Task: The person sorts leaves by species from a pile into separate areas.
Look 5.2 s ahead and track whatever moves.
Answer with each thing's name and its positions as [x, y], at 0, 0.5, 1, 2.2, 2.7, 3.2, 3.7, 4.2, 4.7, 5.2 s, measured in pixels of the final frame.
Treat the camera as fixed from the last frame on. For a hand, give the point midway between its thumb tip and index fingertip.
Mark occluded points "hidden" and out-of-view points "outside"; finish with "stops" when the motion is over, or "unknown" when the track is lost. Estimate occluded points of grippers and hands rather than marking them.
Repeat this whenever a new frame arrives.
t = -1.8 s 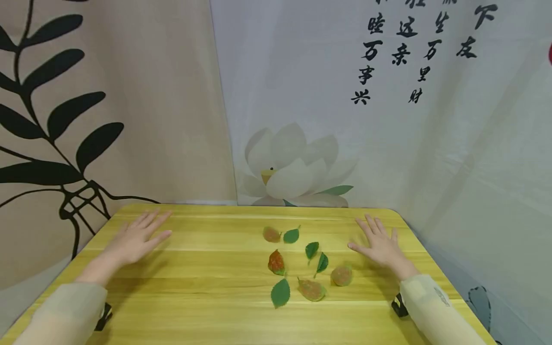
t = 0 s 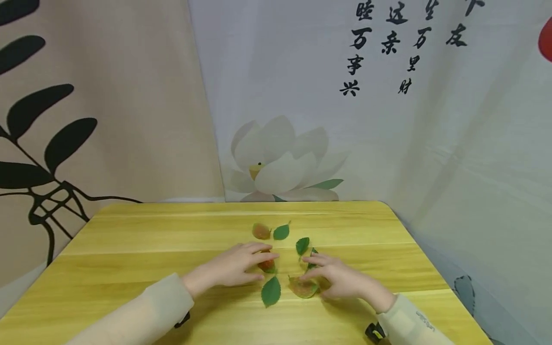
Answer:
red leaf with green edge: [267, 262] [269, 260] [267, 262] [266, 260] [260, 248] [228, 237] [159, 227] [136, 240] [143, 238] [146, 238]
broad red-orange leaf: [302, 287] [302, 284] [300, 281] [299, 275] stops
left hand: [267, 266] [271, 258] [269, 259] [263, 261] [255, 247] [223, 233] [157, 222] [131, 235] [137, 235] [143, 234]
right hand: [306, 287] [305, 288] [301, 286] [290, 263] [291, 269] stops

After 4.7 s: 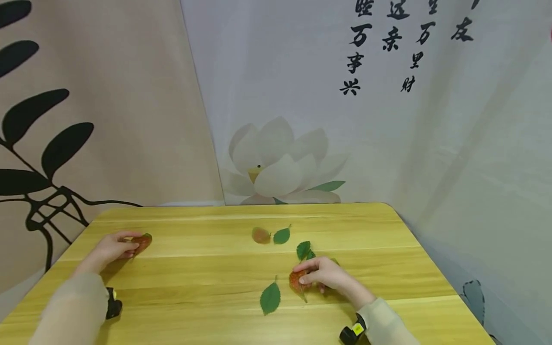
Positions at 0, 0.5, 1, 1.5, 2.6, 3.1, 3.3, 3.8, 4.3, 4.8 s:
broad red-orange leaf: [298, 281] [298, 281] [298, 278] [285, 251] [200, 228] [179, 236] [174, 239] [173, 244] [170, 243] [166, 243]
right hand: [290, 276] [290, 275] [290, 271] [279, 246] [193, 224] [172, 232] [168, 235] [166, 242] [164, 243] [160, 241]

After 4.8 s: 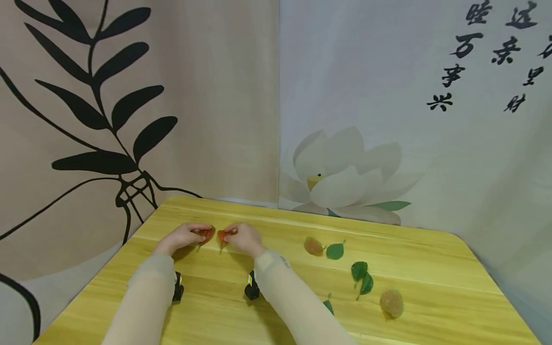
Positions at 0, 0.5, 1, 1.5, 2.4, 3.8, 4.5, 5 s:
left hand: [204, 233] [204, 228] [202, 226] [201, 226] [197, 212] [310, 232] [320, 239] [314, 242]
right hand: [219, 234] [221, 230] [223, 232] [222, 233] [248, 245] [385, 289] [384, 301] [384, 300]

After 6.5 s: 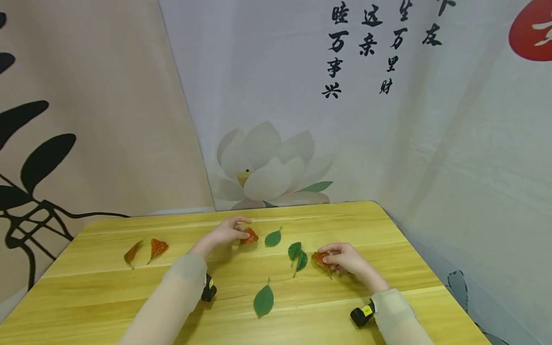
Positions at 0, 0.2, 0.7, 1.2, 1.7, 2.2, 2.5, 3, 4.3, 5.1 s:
small red-brown leaf: [248, 236] [249, 236] [240, 234] [214, 233] [183, 235] [185, 244] stops
round red-brown leaf: [322, 261] [321, 260] [321, 263] [320, 263] [320, 262] [321, 262] [320, 261] [320, 261] [298, 240] [250, 232]
left hand: [245, 229] [246, 230] [236, 228] [211, 226] [180, 226] [183, 238] [181, 241] [181, 245] stops
right hand: [315, 255] [316, 256] [314, 258] [315, 258] [314, 258] [316, 258] [316, 257] [316, 256] [293, 237] [245, 229]

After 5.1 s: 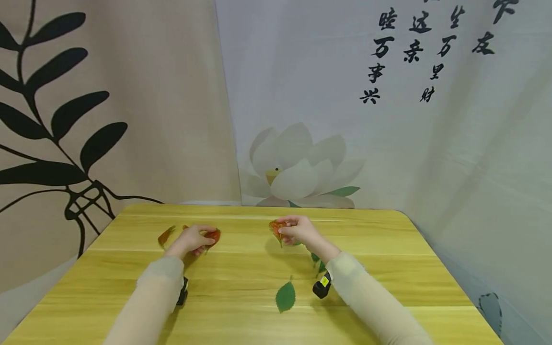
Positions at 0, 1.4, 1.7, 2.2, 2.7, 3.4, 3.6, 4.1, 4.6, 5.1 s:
round red-brown leaf: [278, 229] [234, 237] [233, 237] stops
left hand: [211, 235] [211, 234] [211, 234] [211, 233] [211, 234] [209, 232] [208, 231] [211, 224] [237, 235] [277, 261]
right hand: [272, 226] [229, 231] [228, 233] [226, 236] [226, 238] [225, 230] [226, 228] [236, 221] [286, 218] [321, 241]

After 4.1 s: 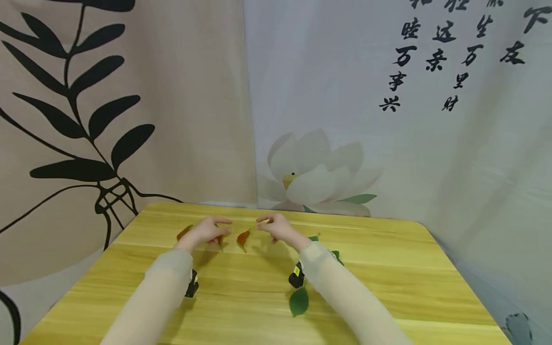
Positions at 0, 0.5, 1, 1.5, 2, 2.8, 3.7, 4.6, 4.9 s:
large green leaf: [298, 302] [298, 302] [298, 302] [298, 302] [298, 302] [301, 305] [301, 301] [291, 268] [282, 267]
left hand: [227, 225] [252, 236] [290, 265] [302, 301] [300, 311] [302, 311] [298, 306] [286, 266] [281, 265]
right hand: [251, 223] [301, 222] [335, 248] [336, 248] [331, 246] [326, 252] [325, 257] stops

